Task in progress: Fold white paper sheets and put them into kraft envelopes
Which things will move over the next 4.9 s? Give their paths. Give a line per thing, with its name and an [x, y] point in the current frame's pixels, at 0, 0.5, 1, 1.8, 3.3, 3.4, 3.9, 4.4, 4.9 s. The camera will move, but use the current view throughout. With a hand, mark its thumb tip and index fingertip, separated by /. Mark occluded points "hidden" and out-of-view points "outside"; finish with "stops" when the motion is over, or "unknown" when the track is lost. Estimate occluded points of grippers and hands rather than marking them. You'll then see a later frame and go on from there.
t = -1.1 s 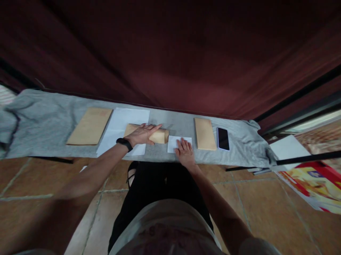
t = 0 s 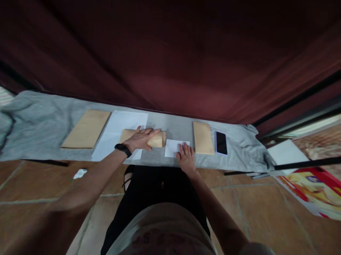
left hand: [151, 149]/[159, 130] [175, 160]/[176, 146] [176, 161]/[173, 148] [181, 153]/[175, 142] [167, 155]/[169, 153] [168, 152]/[168, 153] [172, 151]/[170, 147] [168, 155]/[167, 145] [153, 149]/[158, 129]
right hand: [178, 154]/[180, 146] [177, 153]/[178, 144] [179, 154]/[183, 145] [179, 152]/[182, 143] [190, 152]/[186, 151] [192, 149]/[188, 147] [191, 144]/[190, 138] [176, 154]/[177, 146] [176, 154]/[177, 145]

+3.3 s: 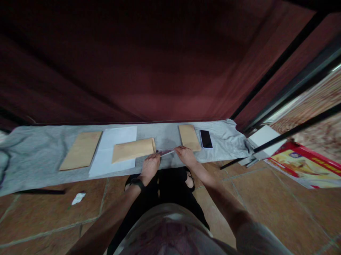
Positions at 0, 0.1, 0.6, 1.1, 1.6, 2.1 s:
left hand: [158, 159]/[160, 157] [158, 156]/[158, 157] [162, 155]/[161, 152] [159, 159]/[157, 150] [145, 157]/[147, 138] [149, 157]/[149, 137]
right hand: [177, 152]/[174, 152] [178, 148]/[175, 148] [178, 145]/[177, 140] [167, 157]/[167, 149] [167, 157]/[167, 149] [170, 153]/[166, 148]

